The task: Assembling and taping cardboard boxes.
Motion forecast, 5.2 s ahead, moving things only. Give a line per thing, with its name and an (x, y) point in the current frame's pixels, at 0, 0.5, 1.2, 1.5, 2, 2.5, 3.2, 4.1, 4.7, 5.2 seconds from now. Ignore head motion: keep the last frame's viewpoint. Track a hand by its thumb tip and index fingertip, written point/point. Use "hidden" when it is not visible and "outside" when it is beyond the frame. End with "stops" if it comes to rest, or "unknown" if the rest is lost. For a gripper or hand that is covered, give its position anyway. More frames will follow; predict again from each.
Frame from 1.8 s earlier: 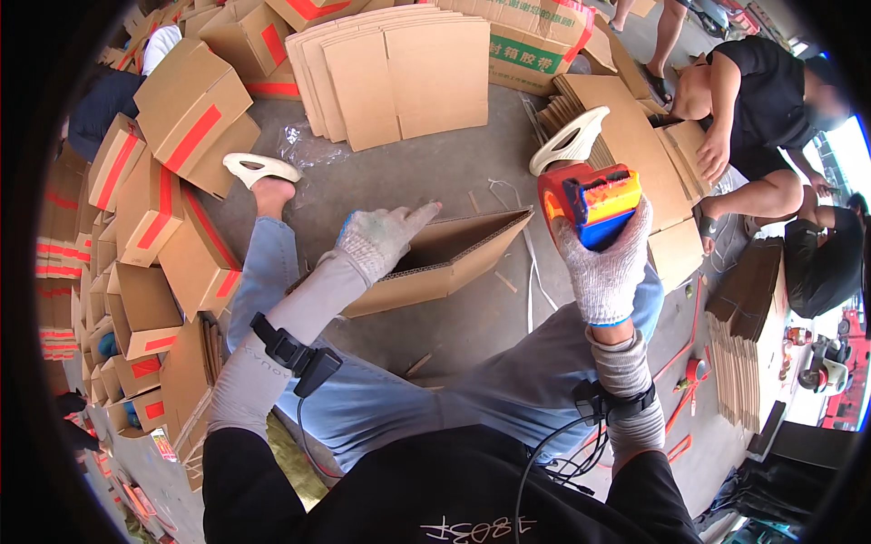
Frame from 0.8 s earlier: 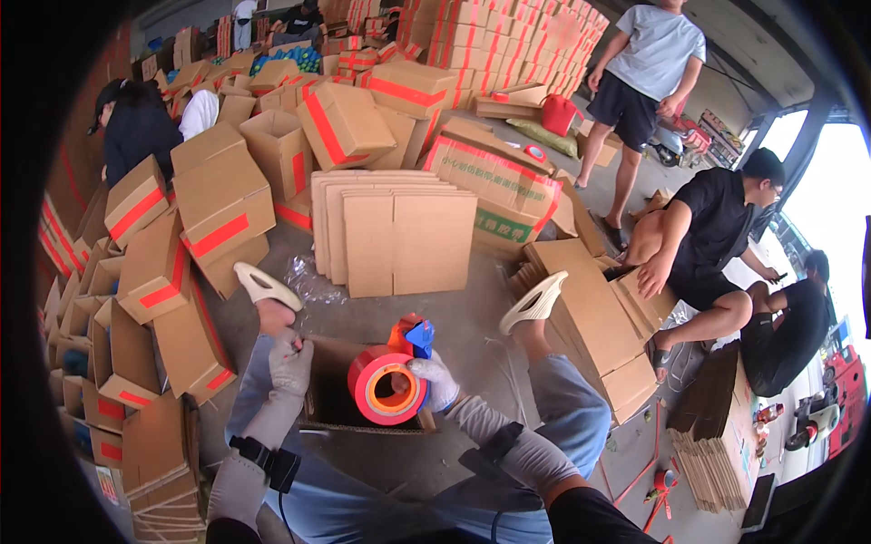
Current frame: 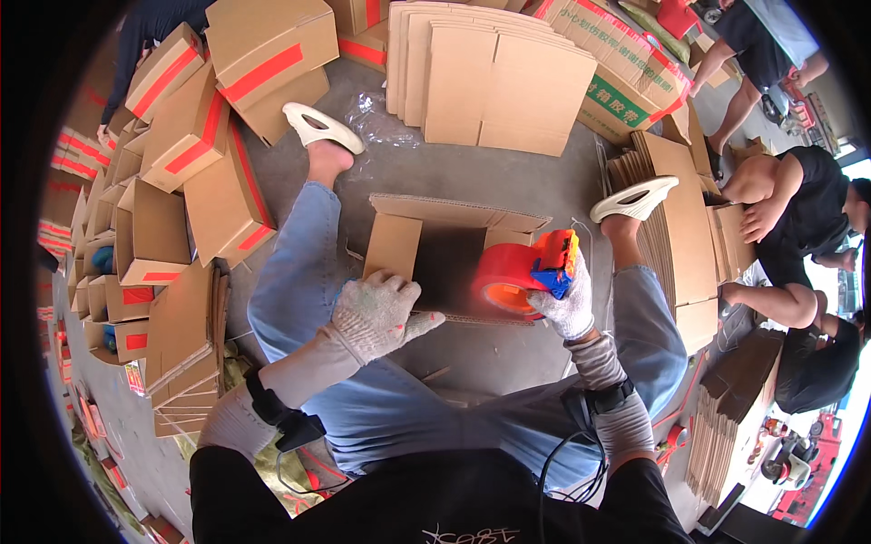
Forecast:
red tape dispenser with blue and orange handle: (525, 275) (521, 293) (521, 295) (500, 253) (486, 253) (457, 260) (506, 249) (570, 290) (559, 309) (661, 236)
brown cardboard box: (449, 261) (461, 258) (463, 272) (457, 271) (442, 272) (442, 272) (486, 269) (474, 270) (484, 267) (518, 163)
left hand: (439, 321)/(415, 299) (446, 220)/(444, 169) (457, 287)/(442, 236) (451, 266)/(442, 226) (448, 234)/(466, 221) (360, 258)/(365, 254) (433, 245)/(421, 198) (426, 250)/(411, 208) (445, 249)/(416, 209) (416, 242)/(357, 157)
right hand: (531, 296)/(554, 239) (515, 321)/(533, 258) (522, 334)/(528, 266) (506, 284)/(508, 227) (492, 281)/(498, 225) (482, 284)/(475, 232) (446, 265)/(447, 242) (526, 291)/(529, 286) (536, 287)/(540, 272) (624, 224)/(665, 217)

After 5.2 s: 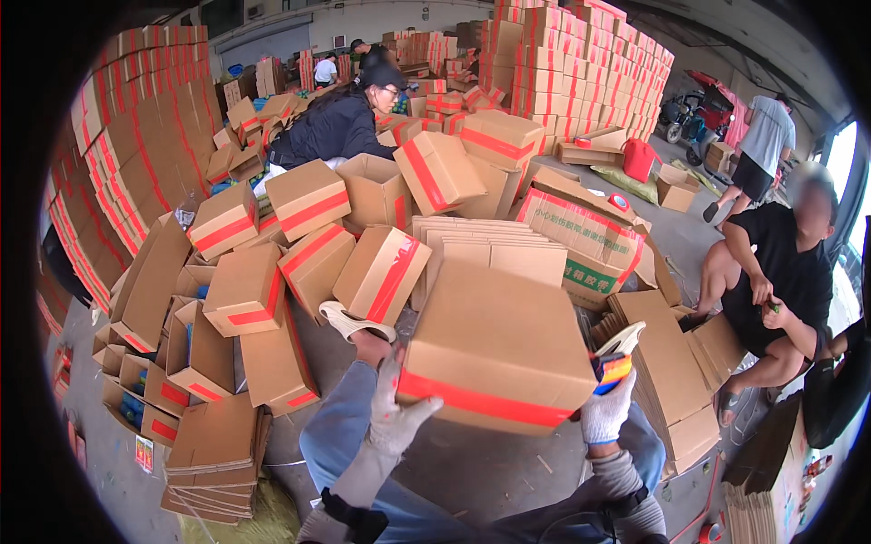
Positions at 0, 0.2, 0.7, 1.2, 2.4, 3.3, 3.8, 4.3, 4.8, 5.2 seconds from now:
red tape dispenser with blue and orange handle: (611, 371) (612, 170) (602, 373) (590, 383) (612, 388) (563, 391) (537, 358) (567, 400) (553, 410) (573, 419)
brown cardboard box: (497, 347) (491, 65) hidden hidden hidden hidden hidden hidden hidden hidden
brown cardboard box: (214, 435) (214, 435) (214, 435) (218, 439) (468, 409) (488, 435) (470, 417) (497, 416) (491, 417) (489, 418)
left hand: (438, 399)/(401, 345) (370, 163)/(338, 163) (250, 470)/(211, 457) (249, 465)/(233, 442) (541, 405)/(553, 384) (485, 484)/(470, 448) (428, 464)/(415, 442) (461, 402)/(452, 393) (488, 456)/(465, 434) (478, 417)/(475, 403)
right hand: (579, 371)/(614, 357) (590, 169)/(636, 158) (590, 383)/(625, 343) (578, 390)/(605, 346) (597, 392)/(630, 382) (539, 389)/(565, 397) (514, 366)/(547, 367) (550, 407)/(583, 394) (553, 429)/(564, 387) (574, 441)/(584, 395)

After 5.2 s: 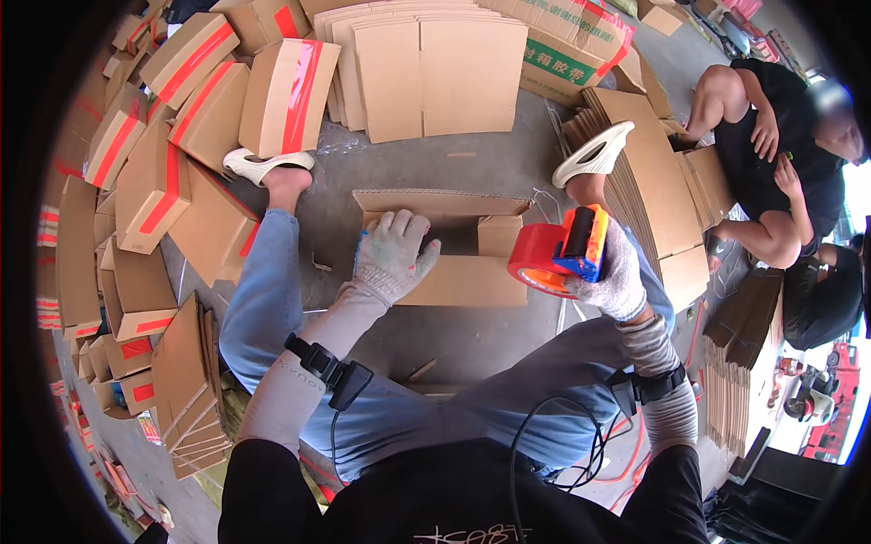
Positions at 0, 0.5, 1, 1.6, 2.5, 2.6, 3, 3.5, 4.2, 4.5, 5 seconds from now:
red tape dispenser with blue and orange handle: (561, 252) (487, 301) (513, 232) (481, 237) (435, 234) (424, 237) (518, 255) (537, 273) (557, 277) (562, 3) (579, 182)
brown cardboard box: (442, 248) (428, 260) (453, 245) (411, 259) (459, 259) (458, 262) (452, 259) (451, 263) (449, 284) outside hidden
brown cardboard box: (181, 370) (181, 370) (181, 370) (181, 370) (181, 370) (181, 370) (181, 370) (181, 370) (181, 370) (181, 370) (176, 397)
left hand: (429, 248)/(421, 229) (418, 253)/(405, 198) (456, 245)/(443, 199) (428, 217)/(454, 215) (397, 213)/(375, 192) (426, 220)/(404, 177) (407, 224)/(386, 190) (397, 229)/(376, 189) (398, 294)/(365, 239) (282, 94)/(230, 55) (218, 371)/(202, 372)
right hand: (564, 286)/(574, 217) (502, 326)/(499, 267) (521, 271)/(518, 204) (487, 272)/(481, 211) (459, 264)/(453, 211) (454, 264)/(445, 219) (546, 277)/(528, 241) (544, 286)/(541, 267) (541, 273)/(571, 260) (537, 7)/(596, 2) (587, 172)/(610, 150)

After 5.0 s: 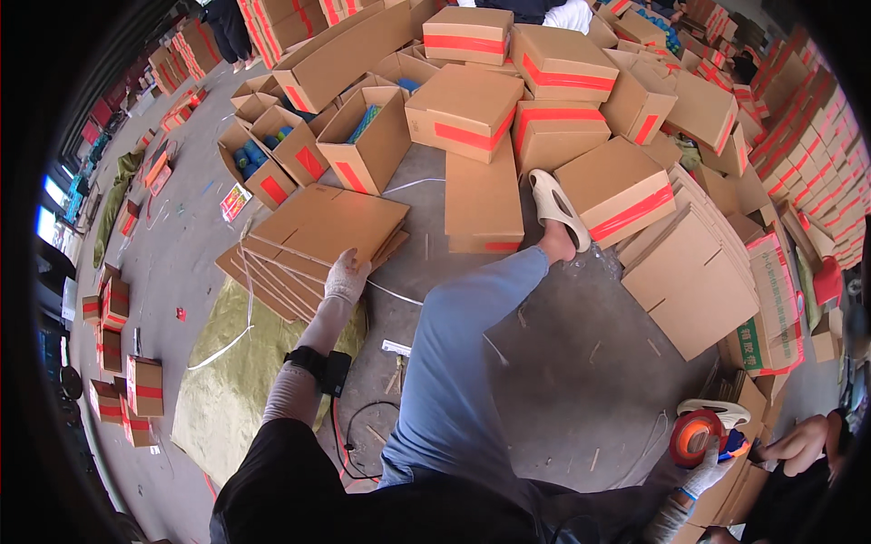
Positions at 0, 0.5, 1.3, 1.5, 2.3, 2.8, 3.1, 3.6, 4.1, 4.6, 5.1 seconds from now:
red tape dispenser with blue and orange handle: (705, 441) (684, 424) (690, 431) (699, 461) (675, 465) (693, 427) (706, 406) (666, 445) (667, 460) (678, 472) (657, 446)
brown cardboard box: (331, 224) (340, 216) (639, 257) (703, 424) (648, 452) (618, 434) (609, 439) (615, 401) (617, 425) (614, 419) (613, 415)
left hand: (387, 263)/(370, 243) (347, 270)/(336, 239) (570, 251)/(594, 225) (694, 422)/(710, 404) (603, 468)/(631, 444) (594, 424)/(611, 405) (570, 436)/(589, 420) (591, 332)/(600, 326) (576, 422)/(585, 394) (566, 443)/(566, 413) (576, 430)/(575, 394)
right hand: (716, 441)/(734, 440) (671, 423)/(699, 426) (688, 434)/(711, 437) (704, 455)/(714, 469) (678, 457)/(672, 477) (686, 416)/(689, 438) (687, 407)/(699, 429) (644, 438)/(669, 450) (652, 460)/(676, 473) (660, 487)/(696, 465) (645, 458)/(671, 436)

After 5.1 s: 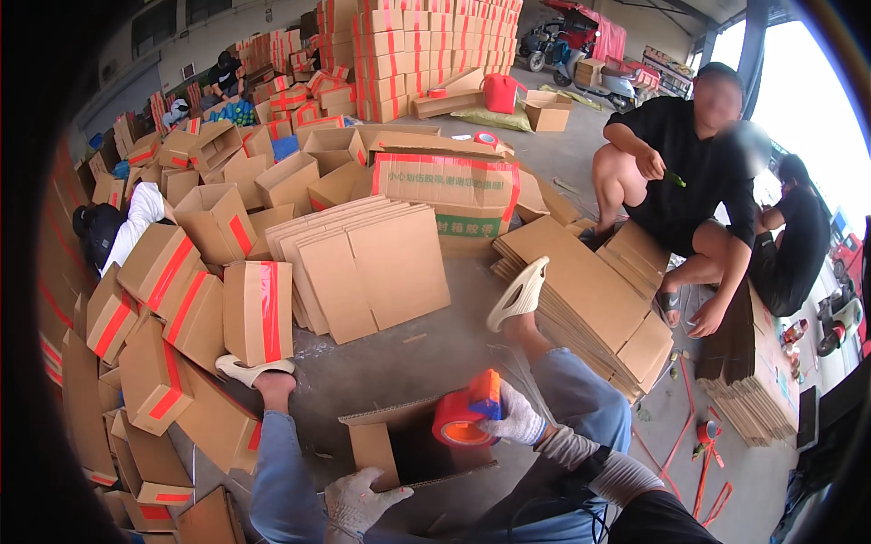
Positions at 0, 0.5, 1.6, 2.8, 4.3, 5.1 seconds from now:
red tape dispenser with blue and orange handle: (468, 411) (508, 401) (474, 436) (467, 404) (399, 421) (509, 408)
brown cardboard box: (415, 446) (421, 418) (415, 433) (396, 429) (431, 436) (422, 425)
left hand: (409, 491)/(378, 476) (405, 434)/(383, 409) (435, 432)/(407, 397) (461, 419)/(427, 385) (392, 418)/(367, 387) (376, 427)/(353, 399)
right hand: (473, 429)/(468, 389) (508, 426)/(514, 378) (464, 429)/(449, 384) (468, 427)/(451, 382) (431, 435)/(428, 418) (478, 422)/(477, 416)

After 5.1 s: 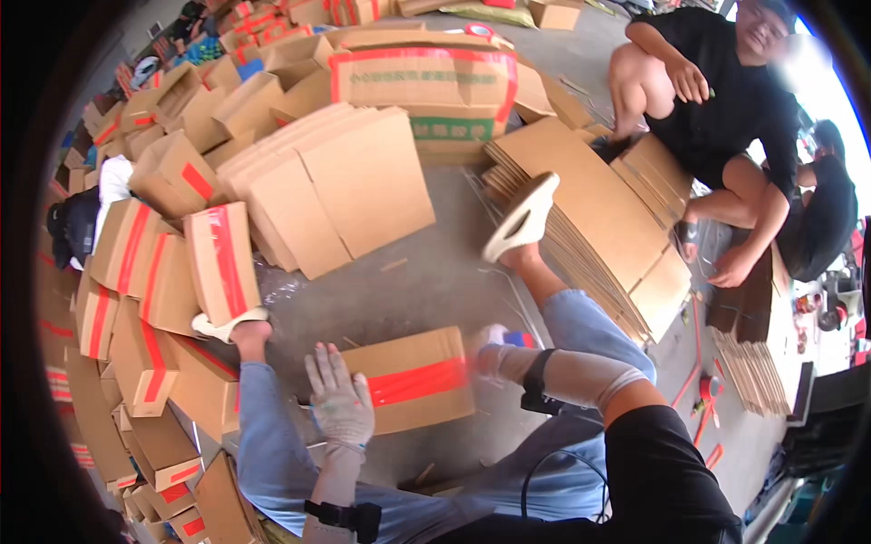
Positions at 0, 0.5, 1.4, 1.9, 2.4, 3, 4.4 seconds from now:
red tape dispenser with blue and orange handle: (514, 341) (505, 334) (481, 169) (440, 366) (458, 369) (503, 359) (515, 288)
brown cardboard box: (406, 381) (431, 365) hidden hidden hidden hidden hidden
brown cardboard box: (220, 503) (220, 503) (220, 503) (229, 509) (219, 475) (206, 370) (450, 359)
left hand: (359, 376)/(332, 346) (395, 362)/(365, 329) (212, 338)/(189, 316) (267, 521)/(248, 525) (232, 467)/(236, 462) (261, 466)/(245, 443) (438, 440)/(419, 416)
right hand: (479, 356)/(479, 347) (489, 349)/(488, 333) (476, 172)/(512, 92) (432, 384)/(446, 335) (453, 394)/(466, 348) (488, 369)/(514, 321) (491, 315)/(532, 295)

